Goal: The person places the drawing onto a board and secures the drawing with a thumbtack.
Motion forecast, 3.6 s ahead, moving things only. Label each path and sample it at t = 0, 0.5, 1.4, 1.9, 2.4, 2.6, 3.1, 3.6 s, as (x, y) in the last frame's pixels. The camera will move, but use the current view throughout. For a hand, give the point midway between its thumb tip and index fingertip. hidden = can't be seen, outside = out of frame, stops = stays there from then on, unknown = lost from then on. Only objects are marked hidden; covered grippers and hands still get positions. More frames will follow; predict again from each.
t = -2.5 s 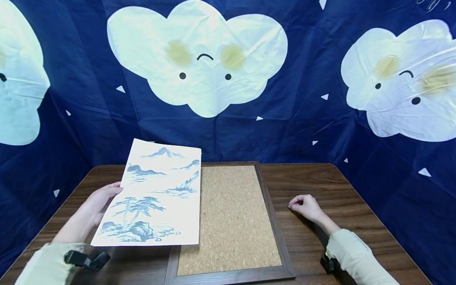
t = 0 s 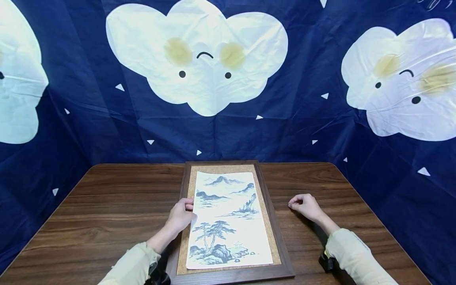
small metal thumbtack: (289, 206) (288, 206) (288, 205) (270, 197) (254, 189) (247, 187) (242, 181) (234, 175)
left hand: (187, 212) (177, 203) (172, 208) stops
right hand: (284, 206) (284, 207) (283, 205) (266, 197) (248, 192) (242, 188) (236, 182) (229, 177)

